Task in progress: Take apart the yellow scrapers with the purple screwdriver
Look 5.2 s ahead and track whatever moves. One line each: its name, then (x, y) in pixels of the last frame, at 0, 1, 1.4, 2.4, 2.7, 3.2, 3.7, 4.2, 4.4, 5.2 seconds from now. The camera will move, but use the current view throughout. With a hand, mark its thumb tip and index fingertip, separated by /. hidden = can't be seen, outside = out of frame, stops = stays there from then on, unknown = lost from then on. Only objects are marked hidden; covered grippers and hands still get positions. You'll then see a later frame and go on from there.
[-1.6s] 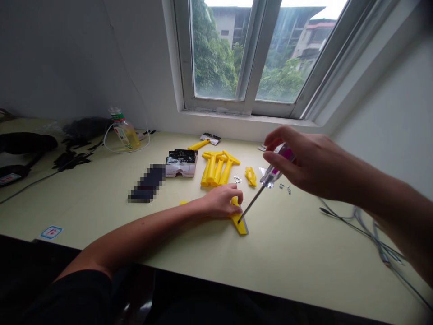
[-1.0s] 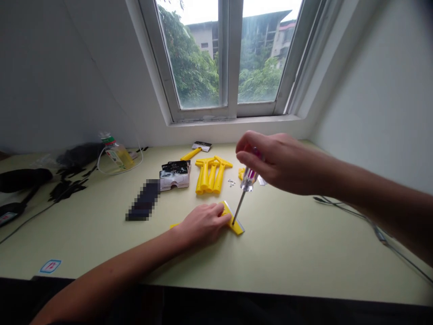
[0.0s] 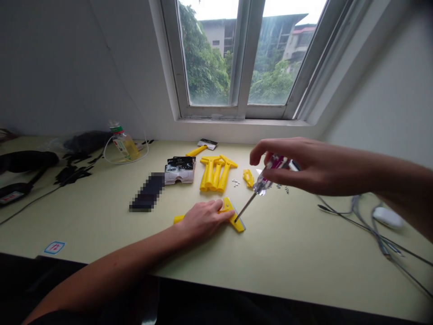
purple-handled screwdriver: (260, 186) (262, 185) (262, 182) (257, 178) (248, 177) (252, 174) (263, 163) (272, 154) (270, 155) (427, 111)
left hand: (225, 219)/(233, 213) (225, 218)/(233, 213) (225, 218)/(234, 213) (223, 217)/(231, 211) (221, 217)/(229, 211) (221, 214)/(229, 208) (220, 214)/(229, 208) (223, 219)/(228, 210) (227, 212)/(229, 200) (287, 195)/(286, 197)
right hand: (262, 171)/(253, 165) (261, 162)/(264, 160) (255, 161)/(257, 159) (255, 151)/(244, 154) (253, 155)/(241, 149) (257, 151)/(251, 142) (273, 138)/(266, 124) (289, 128)/(282, 116) (295, 129)/(283, 114) outside

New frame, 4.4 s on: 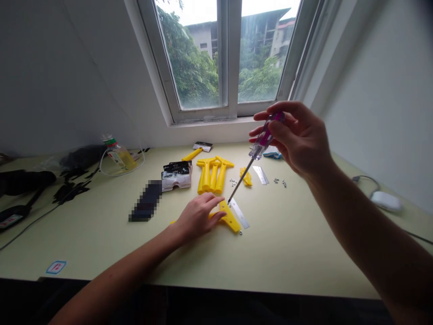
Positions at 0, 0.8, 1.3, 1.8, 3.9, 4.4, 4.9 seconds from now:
purple-handled screwdriver: (256, 153) (397, 96) (408, 118) (238, 187) (356, 182) (345, 180) (314, 184)
yellow scraper: (220, 211) (224, 219) (219, 212) (221, 211) (204, 192) (211, 174) (213, 179)
left hand: (225, 213)/(226, 200) (284, 189)/(284, 191) (225, 218)/(228, 207) (212, 220)/(223, 211) (203, 201)/(208, 187) (219, 164)/(219, 152) (228, 164)/(225, 164)
right hand: (275, 126)/(264, 112) outside (426, 67)/outside (233, 199)/(231, 197) (282, 183)/(284, 180) (276, 176)/(277, 174) (253, 196)/(246, 190)

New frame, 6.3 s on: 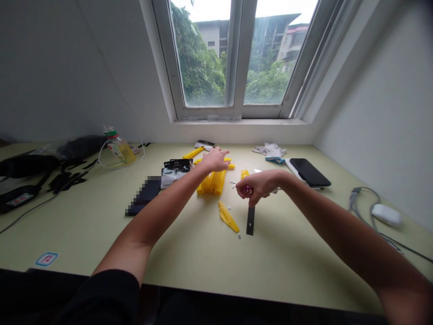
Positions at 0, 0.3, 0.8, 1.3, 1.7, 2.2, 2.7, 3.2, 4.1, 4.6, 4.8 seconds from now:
purple-handled screwdriver: (249, 190) (294, 173) (332, 180) (283, 202) (300, 204) (306, 233) (290, 198) (285, 189) (291, 189) (290, 188) (282, 191)
yellow scraper clamp plate: (228, 218) (228, 218) (228, 218) (231, 222) (223, 221) (217, 221) (222, 276) (236, 242) (247, 181) stops
metal scraper blade: (251, 218) (265, 191) (261, 181) stops
small metal nut: (239, 237) (239, 237) (239, 237) (239, 237) (239, 237) (239, 235) (235, 190) hidden hidden hidden hidden
small metal nut: (229, 208) (229, 208) (229, 208) (227, 206) (235, 188) hidden hidden hidden hidden hidden hidden
left hand: (230, 161)/(229, 153) (224, 165)/(225, 160) (214, 207)/(220, 202) (220, 227)/(229, 221) (214, 225)/(220, 223) (210, 225)/(214, 227) (216, 311)/(221, 286) (228, 240)/(233, 243) (241, 176)/(251, 179) (198, 148)/(196, 146) unknown
right hand: (252, 209)/(246, 199) (267, 185)/(263, 175) (258, 178)/(254, 173) (231, 207)/(233, 211) (243, 194)/(236, 197) (263, 248)/(235, 237) (246, 203)/(232, 195) (277, 184)/(268, 179) (281, 181)/(274, 178) (280, 182)/(274, 179) (272, 186)/(266, 186)

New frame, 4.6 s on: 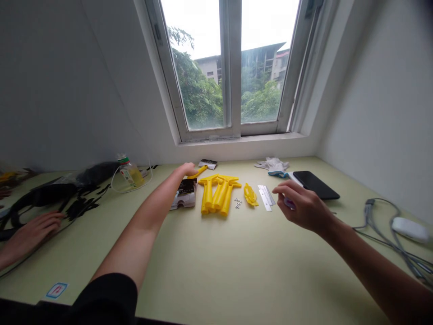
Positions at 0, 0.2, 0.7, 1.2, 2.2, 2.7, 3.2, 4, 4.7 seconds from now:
purple-handled screwdriver: (289, 204) (283, 207) (316, 236) (287, 230) stops
yellow scraper: (199, 172) (197, 169) (192, 162) (208, 203) (228, 212) (239, 192) (251, 170) (249, 200) (230, 243)
black and white cardboard sleeve: (208, 163) (205, 161) (199, 154) (219, 174) (226, 180) (234, 193) (248, 251) (180, 182) (179, 188)
right hand: (280, 197)/(274, 195) (273, 202)/(268, 202) (264, 231)/(266, 236) (240, 181)/(239, 183) (239, 172)/(243, 174) unknown

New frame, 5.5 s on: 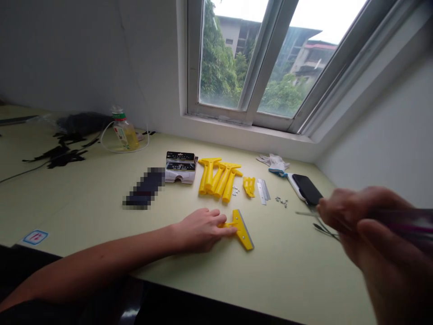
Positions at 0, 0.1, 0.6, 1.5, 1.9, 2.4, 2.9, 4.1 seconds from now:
purple-handled screwdriver: (379, 221) (367, 207) (295, 196) (269, 185) (268, 185) (276, 190) (278, 192) (268, 189)
left hand: (220, 236)/(236, 231) (219, 237)/(236, 232) (218, 238)/(235, 232) (219, 237)/(239, 233) (219, 236)/(238, 234) (219, 236)/(238, 234) (219, 234)/(238, 235) (247, 220)/(245, 217)
right hand: (348, 217)/(343, 215) (330, 188)/(335, 214) (281, 182)/(293, 202) (266, 175)/(269, 167) (274, 167)/(288, 180) (281, 176)/(286, 184) (278, 172)/(274, 169) (272, 185)/(258, 171)

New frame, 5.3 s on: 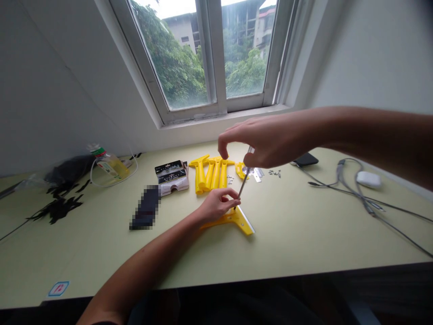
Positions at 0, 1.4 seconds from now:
right hand: (240, 160)/(228, 154) (234, 165)/(232, 162)

